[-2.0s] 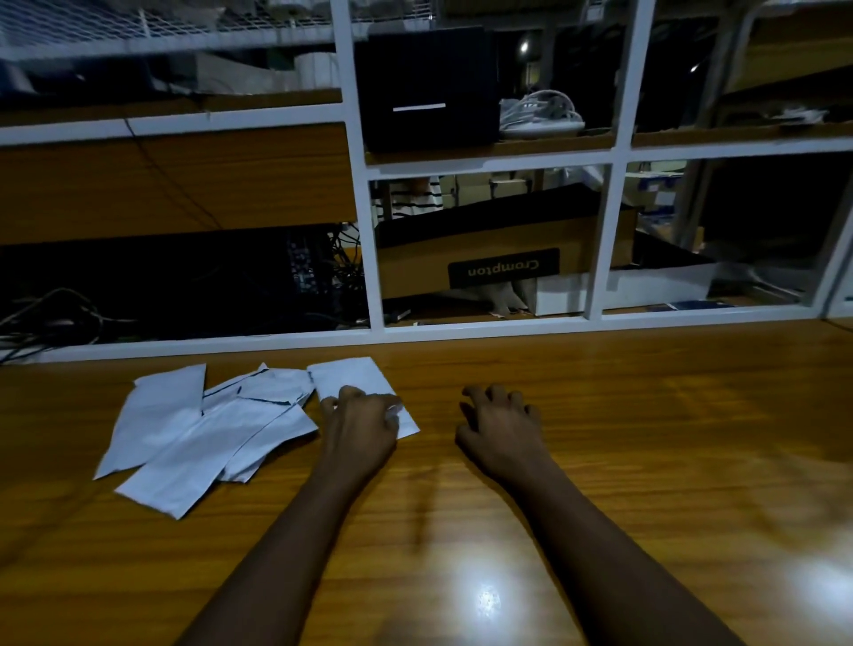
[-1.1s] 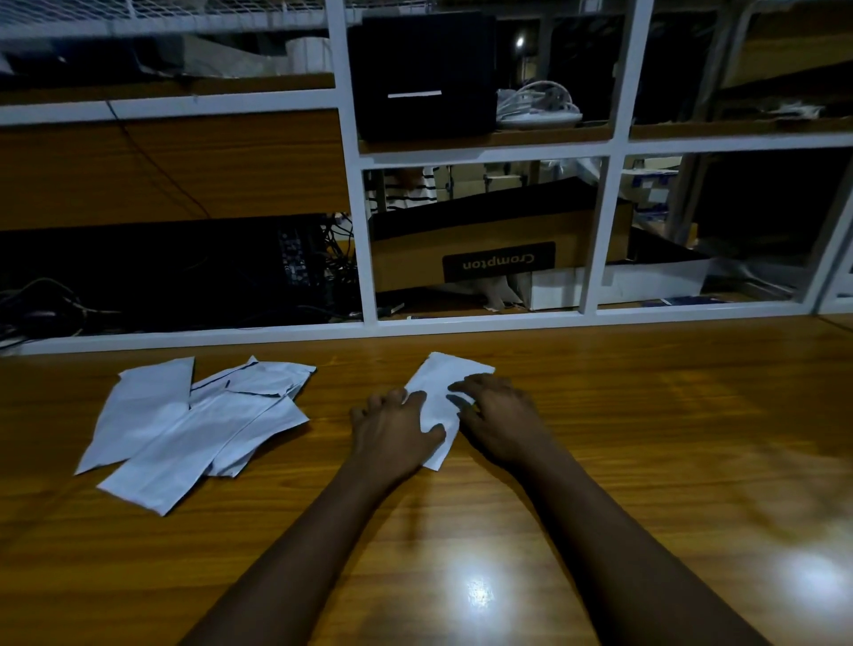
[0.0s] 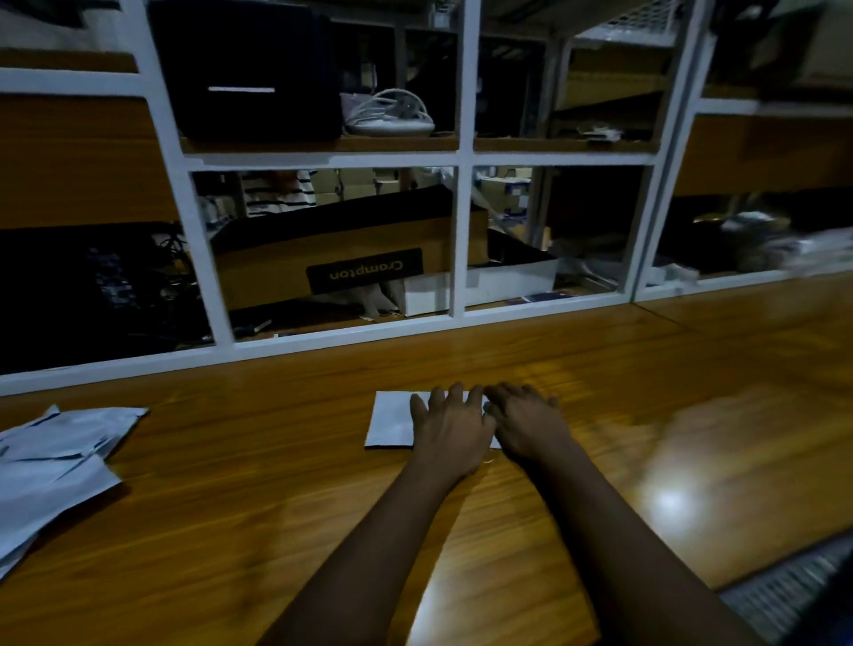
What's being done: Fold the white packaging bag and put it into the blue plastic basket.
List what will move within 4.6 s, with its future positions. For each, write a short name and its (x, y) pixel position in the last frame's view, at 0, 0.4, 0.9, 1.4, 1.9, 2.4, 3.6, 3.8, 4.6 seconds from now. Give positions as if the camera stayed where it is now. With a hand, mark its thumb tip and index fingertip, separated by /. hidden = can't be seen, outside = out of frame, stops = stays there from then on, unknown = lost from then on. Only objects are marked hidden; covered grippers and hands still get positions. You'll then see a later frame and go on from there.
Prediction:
white packaging bag: (450, 420) (478, 415) (480, 413) (494, 424) (530, 424) stops
left hand: (488, 409)/(475, 386) (455, 416)/(457, 388) (417, 403)/(412, 379) (489, 427)/(485, 397) (548, 414)/(546, 388) (542, 422)/(542, 386) (510, 401)/(512, 378) (512, 403)/(514, 381) (533, 409)/(535, 384)
right hand: (488, 404)/(486, 393) (513, 406)/(500, 391) (490, 412)/(488, 387) (502, 420)/(504, 400) (556, 419)/(561, 416) (549, 418)/(550, 391) (519, 417)/(517, 392) (520, 420)/(517, 396) (542, 413)/(546, 404)

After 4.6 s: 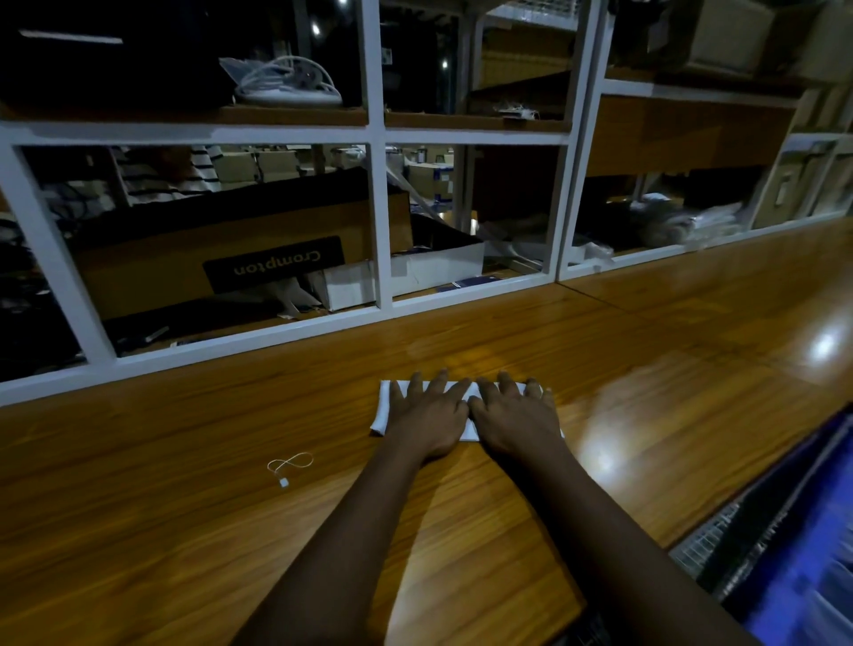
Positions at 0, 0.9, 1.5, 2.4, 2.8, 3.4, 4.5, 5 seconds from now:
white packaging bag: (467, 410) (472, 416) (472, 415) (472, 416) (472, 413) (471, 414) (462, 432) (470, 436)
left hand: (464, 399)/(465, 372) (449, 406)/(449, 376) (451, 404)/(447, 377) (456, 412)/(458, 382) (476, 417)/(476, 384) (474, 418)/(457, 381) (432, 433)/(413, 398) (459, 456)/(463, 411)
right hand: (474, 402)/(479, 392) (458, 414)/(459, 390) (469, 415)/(472, 393) (489, 405)/(489, 401) (485, 413)/(497, 384) (488, 414)/(502, 384) (488, 422)/(506, 396) (478, 456)/(482, 434)

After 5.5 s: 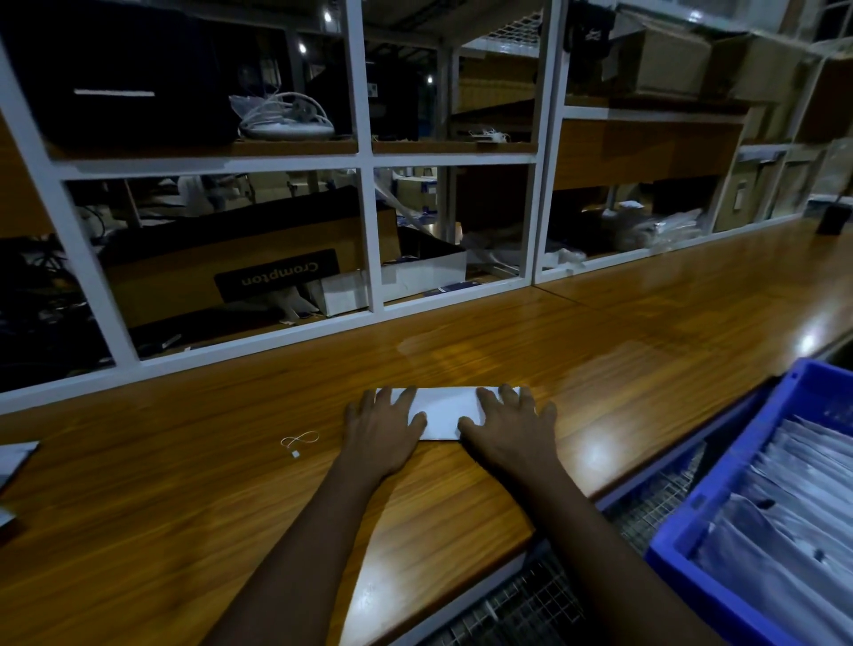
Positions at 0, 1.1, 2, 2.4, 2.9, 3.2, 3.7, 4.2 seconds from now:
white packaging bag: (450, 413) (560, 391) outside outside outside outside outside outside
left hand: (422, 411)/(411, 384) (482, 393)/(475, 361) (641, 435)/(628, 407) stops
right hand: (463, 420)/(480, 385) (520, 421)/(531, 348) outside/(849, 572) outside/(792, 588) outside/(780, 569) outside/(758, 562) outside/(767, 537) (772, 645)/(794, 516)

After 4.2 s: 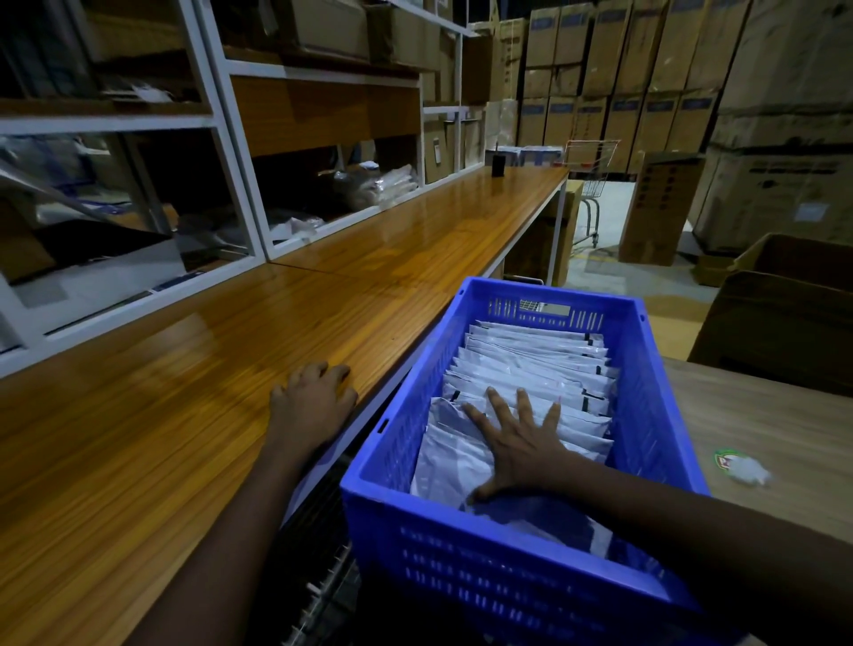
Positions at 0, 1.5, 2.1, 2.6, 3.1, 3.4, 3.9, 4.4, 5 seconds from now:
white packaging bag: (509, 490) hidden hidden hidden hidden hidden (393, 440) stops
white packaging bag: hidden hidden hidden outside outside (43, 472) (111, 438) (131, 424) (132, 424)
left hand: (350, 384)/(344, 363) outside outside outside outside (116, 462)/(99, 434) (111, 438)/(112, 409) (132, 425)/(130, 388) (126, 420)/(114, 392)
right hand: (461, 500)/(466, 398) outside outside outside outside (156, 430)/(140, 424) (174, 414)/(171, 403) (146, 423)/(145, 391) (152, 407)/(159, 386)

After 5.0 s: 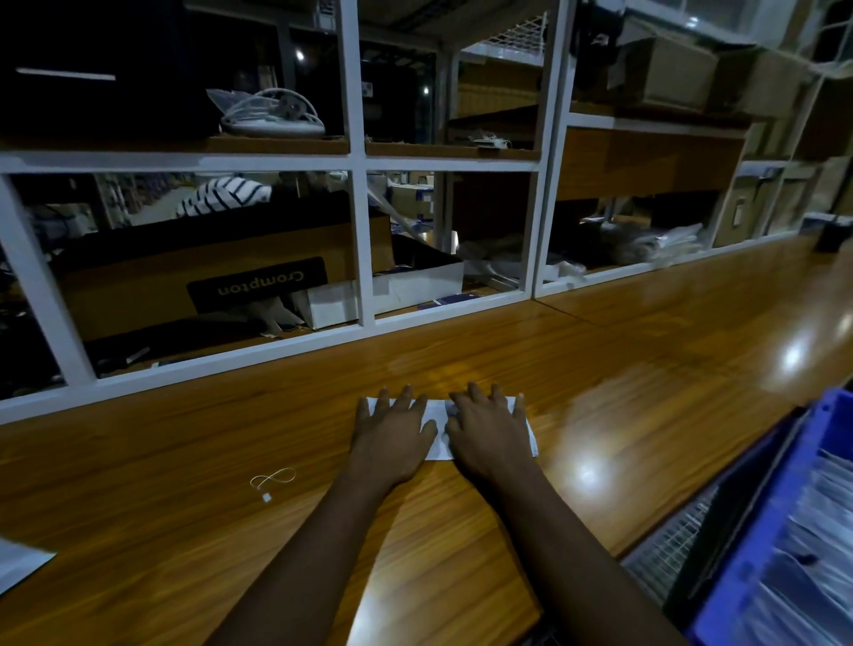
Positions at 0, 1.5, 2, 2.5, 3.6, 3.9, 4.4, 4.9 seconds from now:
left hand: (430, 418)/(422, 387) (413, 429)/(412, 398) (413, 424)/(408, 397) (461, 424)/(456, 393) (426, 437)/(418, 404) (427, 439)/(423, 405) (415, 434)/(400, 402) (414, 438)/(400, 401)
right hand: (450, 414)/(454, 395) (414, 426)/(419, 404) (438, 430)/(446, 408) (469, 422)/(479, 394) (452, 435)/(455, 404) (434, 440)/(436, 405) (458, 436)/(467, 414) (469, 443)/(486, 404)

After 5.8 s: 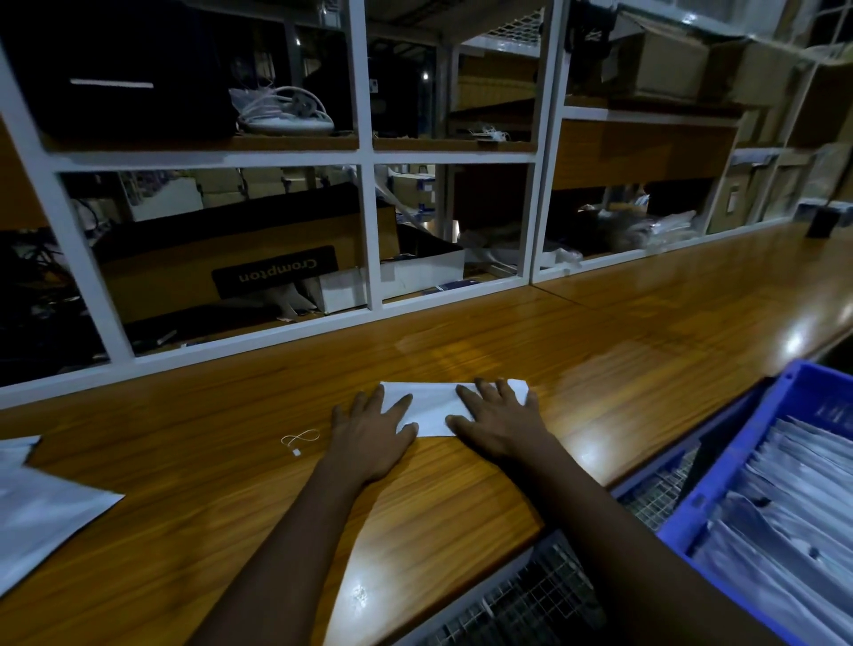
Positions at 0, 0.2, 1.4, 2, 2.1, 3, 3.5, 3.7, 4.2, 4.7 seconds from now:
white packaging bag: (449, 408) (450, 416) (592, 378) outside outside outside outside outside outside outside
left hand: (413, 420)/(406, 388) (408, 415)/(404, 387) (492, 386)/(485, 363) (670, 436)/(657, 412) (673, 445)/(659, 418) (668, 442)/(660, 413) (668, 442)/(660, 413) (668, 442)/(660, 413) (667, 443)/(658, 413) (638, 428)/(630, 387)
right hand: (449, 415)/(460, 382) (442, 430)/(456, 390) (552, 412)/(565, 352) outside outside (790, 637)/(737, 566) outside/(750, 549) outside/(743, 533) (756, 606)/(776, 500) (753, 437)/(781, 392)

